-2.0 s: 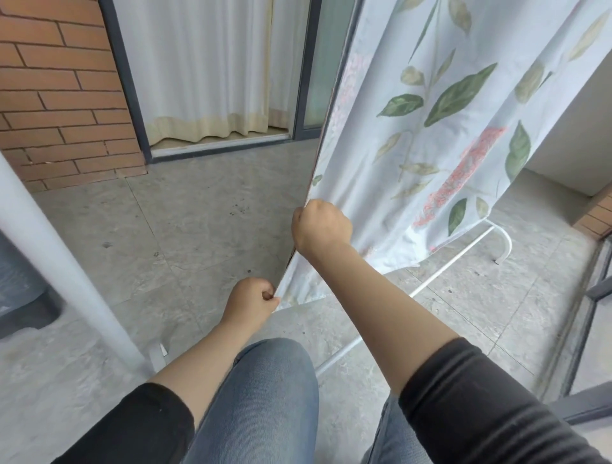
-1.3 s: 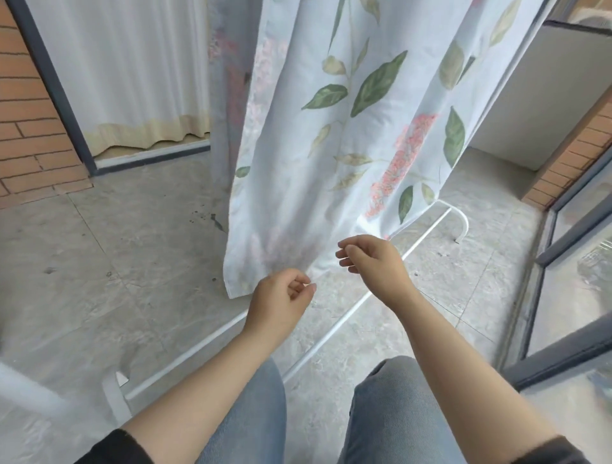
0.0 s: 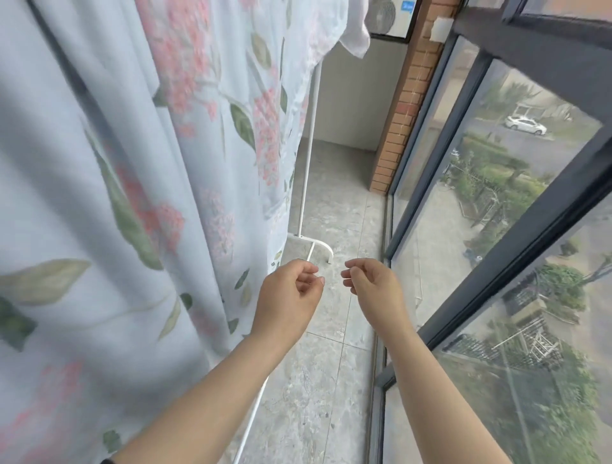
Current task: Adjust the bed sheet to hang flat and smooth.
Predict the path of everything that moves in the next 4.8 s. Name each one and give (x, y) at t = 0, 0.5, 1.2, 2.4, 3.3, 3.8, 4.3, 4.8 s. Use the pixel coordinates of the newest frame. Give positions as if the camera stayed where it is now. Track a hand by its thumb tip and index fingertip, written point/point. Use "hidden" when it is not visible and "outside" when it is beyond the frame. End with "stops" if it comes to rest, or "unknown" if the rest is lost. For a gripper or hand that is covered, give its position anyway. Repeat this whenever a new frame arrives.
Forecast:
pale blue floral bed sheet: (143, 191) (143, 191) (143, 191) outside outside (160, 24) (154, 65) (191, 68)
left hand: (320, 276)/(319, 271) (349, 98)/(351, 92) outside outside outside outside outside (346, 5)/(361, 5)
right hand: (358, 272)/(345, 266) (397, 110)/(380, 107) outside outside outside outside outside outside

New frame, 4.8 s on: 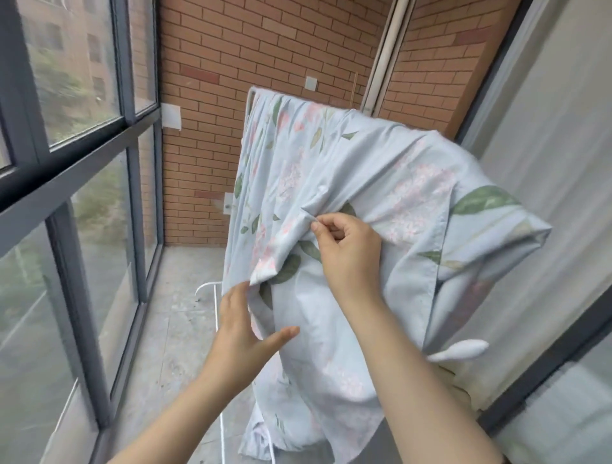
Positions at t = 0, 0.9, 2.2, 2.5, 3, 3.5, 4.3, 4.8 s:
pale blue floral bed sheet: (325, 249) (324, 249) (347, 271) (332, 318) (315, 352) (307, 362) (305, 381) (303, 378)
left hand: (295, 329)/(251, 283) (299, 360)/(290, 349) (214, 396)/(225, 397) (214, 424)/(222, 426) outside outside outside outside
right hand: (317, 220)/(312, 223) (317, 231)/(312, 228) (289, 389)/(288, 416) (273, 417)/(273, 431) outside outside outside outside

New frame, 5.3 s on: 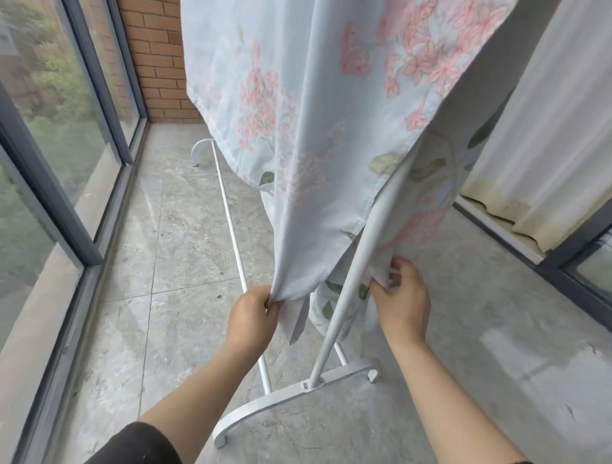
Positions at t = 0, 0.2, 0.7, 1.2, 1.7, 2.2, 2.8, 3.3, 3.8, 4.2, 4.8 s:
pale blue floral bed sheet: (335, 124) (337, 130) (329, 156) (338, 179) (319, 170) (326, 195) (332, 209) (332, 216) (330, 221) stops
left hand: (270, 300)/(273, 311) (271, 303)/(284, 301) (275, 313)/(274, 320) (300, 333)/(301, 325) (302, 353)/(300, 332) (299, 353)/(293, 360) (305, 368)/(300, 372) (303, 364)/(298, 368) (312, 362)/(315, 365) (309, 360)/(310, 366) (312, 365)/(315, 370)
right hand: (372, 278)/(386, 262) (379, 300)/(377, 308) (365, 326)/(370, 340) (377, 361)/(386, 377) (323, 328)/(325, 326) (343, 351)/(344, 354) (339, 368)/(332, 363) (334, 365)/(326, 363) (337, 362)/(326, 362) (332, 361)/(332, 366) (313, 366)/(318, 374)

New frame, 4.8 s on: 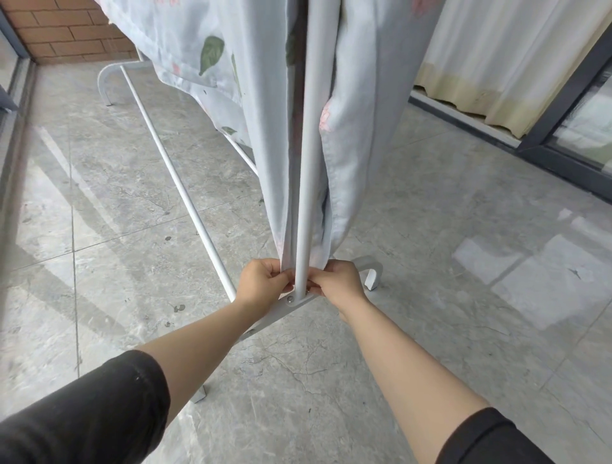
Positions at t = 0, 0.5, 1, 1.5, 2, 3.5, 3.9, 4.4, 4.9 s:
pale blue floral bed sheet: (282, 86) (280, 68) (262, 60) (262, 53) outside hidden hidden hidden hidden
left hand: (295, 273)/(299, 278) (297, 269)/(300, 276) (280, 272)/(279, 281) (276, 274)/(269, 288) (286, 308)/(276, 327) unknown
right hand: (296, 272)/(305, 283) (303, 273)/(306, 278) (312, 276)/(307, 264) (318, 268)/(315, 258) (337, 287)/(329, 281) unknown

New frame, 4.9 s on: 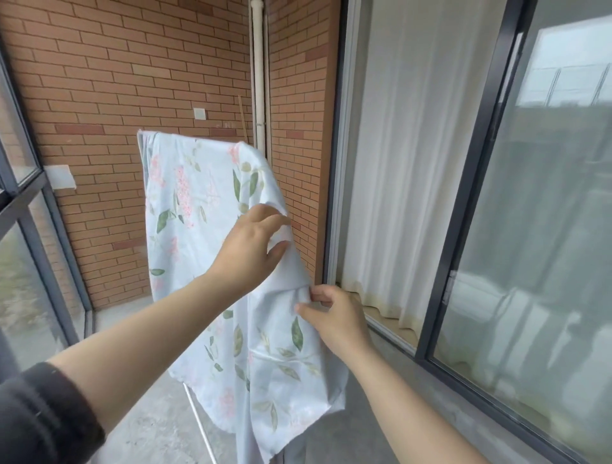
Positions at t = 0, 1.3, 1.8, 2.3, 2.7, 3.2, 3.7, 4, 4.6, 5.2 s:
pale blue floral bed sheet: (244, 297) (237, 298) (247, 295) (242, 292) (241, 287) (212, 261) (216, 234) (207, 214) (188, 196) (185, 181)
left hand: (282, 243)/(289, 225) (290, 169)/(278, 182) (285, 158)/(271, 184) (301, 175)/(285, 191) (302, 190)/(289, 199) (229, 157)/(243, 143) (231, 146)/(245, 144) (235, 142)/(237, 151) (220, 139)/(231, 144) (208, 136)/(222, 146)
right hand: (299, 304)/(302, 298) (360, 301)/(383, 329) (393, 276)/(432, 314) (380, 323)/(408, 359) (371, 319)/(388, 346) (264, 195)/(274, 184) (245, 148)/(249, 153) (249, 146)/(259, 162) (216, 140)/(232, 148) (213, 139)/(224, 145)

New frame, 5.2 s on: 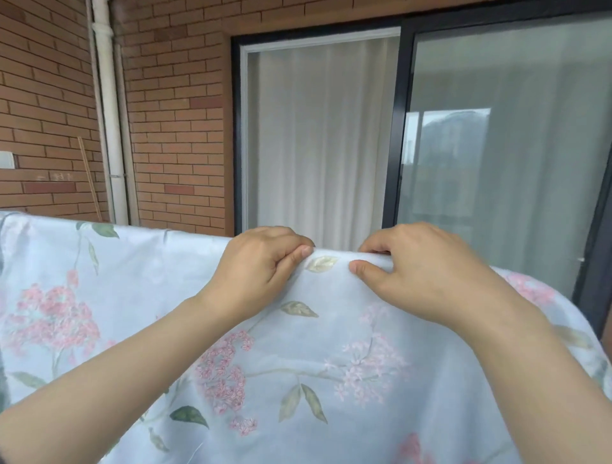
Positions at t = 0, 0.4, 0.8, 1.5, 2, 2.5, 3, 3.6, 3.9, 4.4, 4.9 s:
pale blue floral bed sheet: (287, 349) (253, 336) (221, 324) (125, 303) (125, 300) (103, 297) (61, 284) (41, 279) (27, 278) (14, 277) (9, 278)
left hand: (305, 241)/(308, 252) (248, 234)/(251, 243) (224, 236)/(238, 238) (136, 230)/(158, 233) (127, 224)/(146, 233) (114, 223)/(133, 234) (84, 225)/(100, 232) (35, 217)/(63, 213) (12, 218)/(40, 216) (21, 215)/(20, 219) (12, 209)/(17, 223)
right hand: (352, 250)/(359, 257) (323, 243)/(338, 253) (258, 237)/(273, 247) (171, 234)/(183, 240) (163, 232)/(181, 239) (125, 226)/(148, 235) (87, 225)/(113, 234) (84, 226)/(114, 237) (84, 227)/(107, 236) (59, 224)/(73, 238) (38, 220)/(80, 229)

